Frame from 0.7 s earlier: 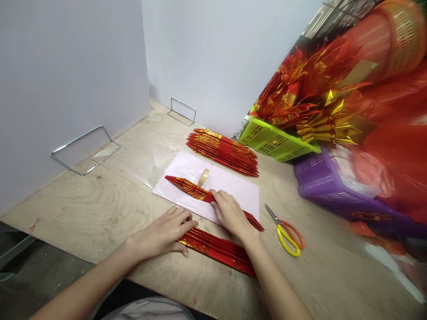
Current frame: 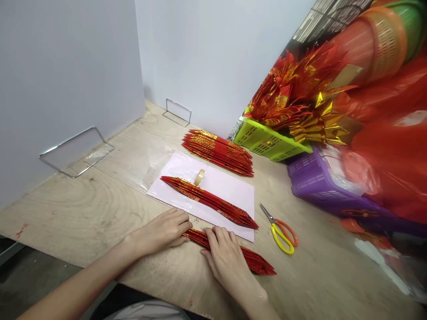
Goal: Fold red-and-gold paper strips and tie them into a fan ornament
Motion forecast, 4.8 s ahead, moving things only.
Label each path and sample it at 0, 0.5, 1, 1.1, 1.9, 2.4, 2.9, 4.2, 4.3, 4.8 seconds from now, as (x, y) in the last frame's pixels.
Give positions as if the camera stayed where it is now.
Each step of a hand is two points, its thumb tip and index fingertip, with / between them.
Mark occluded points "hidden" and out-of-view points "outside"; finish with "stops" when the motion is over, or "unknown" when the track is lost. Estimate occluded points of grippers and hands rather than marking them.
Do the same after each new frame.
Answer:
bundle of folded red-and-gold paper strips: (219, 246) (213, 232) (210, 235) (209, 245) (206, 253) (168, 208) stops
bundle of folded red-and-gold paper strips: hidden hidden hidden hidden hidden hidden (212, 162) (214, 170) stops
left hand: (187, 235)/(188, 233) (182, 219)/(186, 200) (177, 222)/(176, 217) (169, 231)/(168, 225) (192, 174)/(194, 174) (190, 158)/(189, 163) (192, 153)/(185, 143) (196, 161)/(194, 162) stops
right hand: (206, 248)/(204, 232) (219, 239)/(219, 244) (218, 243)/(215, 248) (217, 249)/(210, 252) (195, 258)/(200, 230) (222, 163)/(220, 165) (222, 167)/(220, 169) (223, 159)/(222, 163) (226, 159)/(224, 163) (233, 168)/(230, 172)

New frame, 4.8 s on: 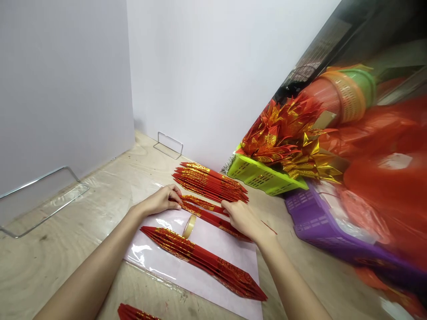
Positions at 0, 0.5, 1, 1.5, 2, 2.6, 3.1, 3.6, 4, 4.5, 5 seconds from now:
left hand: (185, 207)/(183, 209) (186, 208)/(183, 209) (185, 207)/(181, 210) (176, 210)/(182, 196) (175, 207)/(176, 202) (175, 207)/(174, 206) (183, 207)/(183, 210) (184, 209)/(189, 204) (187, 209)/(188, 208) stops
right hand: (230, 212)/(226, 217) (223, 214)/(220, 220) (225, 209)/(218, 215) (214, 213)/(211, 219) (210, 220)/(205, 223) (217, 226)/(212, 232) (215, 225)/(214, 233) (212, 219)/(210, 224) (214, 217)/(211, 219) (214, 203)/(210, 206) (214, 194)/(212, 198)

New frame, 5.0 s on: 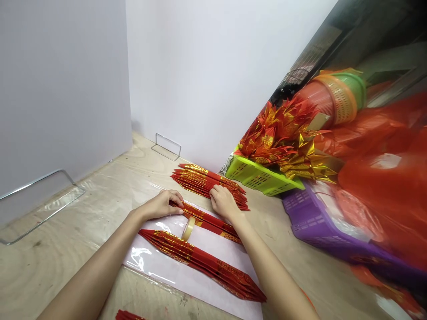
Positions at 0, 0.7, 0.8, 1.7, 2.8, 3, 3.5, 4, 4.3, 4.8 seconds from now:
left hand: (186, 212)/(184, 212) (185, 212)/(184, 213) (185, 213)/(184, 213) (188, 212)/(186, 214) (170, 206)/(172, 204) (172, 206)/(173, 205) (179, 209)/(179, 201) (185, 216)/(183, 213) stops
right hand: (213, 195)/(211, 199) (209, 194)/(209, 198) (210, 193)/(209, 197) (219, 217)/(215, 218) (212, 217)/(208, 221) (210, 216)/(209, 220) (209, 216)/(207, 216) (211, 200)/(209, 201) (214, 195)/(211, 197) (225, 200)/(218, 196)

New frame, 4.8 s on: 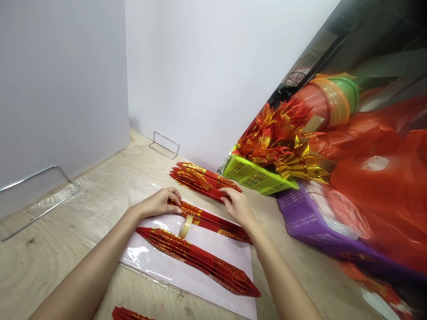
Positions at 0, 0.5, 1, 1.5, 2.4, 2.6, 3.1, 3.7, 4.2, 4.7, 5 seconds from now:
left hand: (184, 211)/(181, 211) (184, 212)/(179, 204) (184, 212)/(180, 206) (184, 212)/(182, 204) (185, 207)/(185, 203) (185, 208)/(187, 196) (183, 209)/(184, 201) (184, 200)/(185, 204) (181, 196)/(183, 201) (182, 196)/(182, 202) (177, 198)/(182, 193)
right hand: (222, 198)/(216, 194) (222, 214)/(220, 218) (229, 216)/(227, 222) (220, 214)/(217, 220) (225, 219)/(228, 228) (221, 228)/(224, 228) (221, 229)/(219, 227) (220, 229)/(219, 227) (220, 227)/(219, 226) (217, 227)/(215, 217) (218, 225)/(215, 217)

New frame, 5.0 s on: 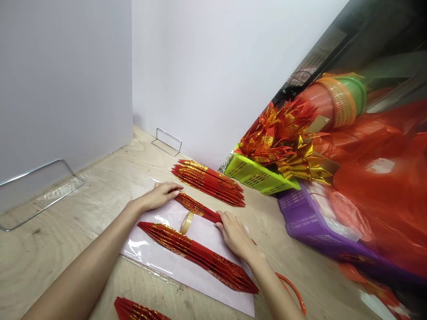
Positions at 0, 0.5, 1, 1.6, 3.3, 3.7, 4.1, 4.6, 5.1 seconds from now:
bundle of folded red-and-gold paper strips: (208, 213) (208, 213) (208, 213) (210, 213) outside outside outside outside outside
left hand: (179, 194)/(183, 190) (172, 195)/(175, 191) (169, 190)/(171, 191) (175, 191)/(175, 189) (154, 251)/(145, 226) (159, 251)/(149, 227) (162, 253)/(152, 227) (159, 250)/(149, 226) (169, 255)/(155, 208)

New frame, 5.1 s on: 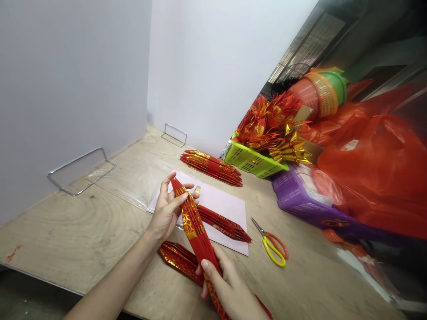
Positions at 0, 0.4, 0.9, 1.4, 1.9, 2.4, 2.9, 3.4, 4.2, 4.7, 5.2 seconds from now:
bundle of folded red-and-gold paper strips: (199, 243) (200, 232) (202, 231) (227, 185) (222, 184) (203, 243) (198, 238) stops
folded red-and-gold paper strip: hidden hidden hidden hidden hidden hidden hidden hidden hidden (217, 175) (211, 184)
left hand: (190, 192)/(176, 173) (194, 198)/(171, 169) (195, 198)/(172, 168) (187, 160)/(177, 150) (179, 175)/(183, 167) (173, 180)/(176, 179) (183, 190)/(178, 197) (183, 178)/(183, 184) (194, 180)/(191, 184) (192, 182)/(189, 183) (188, 179)/(185, 178)
right hand: (203, 258)/(195, 251) (204, 240)/(197, 244) (207, 236)/(199, 242) (229, 195)/(227, 199) (225, 191)/(223, 192) (210, 248)/(207, 252) (213, 223)/(212, 219) (211, 175)/(212, 172) (215, 172)/(213, 173) (222, 179)/(219, 181) (219, 189)/(218, 191)

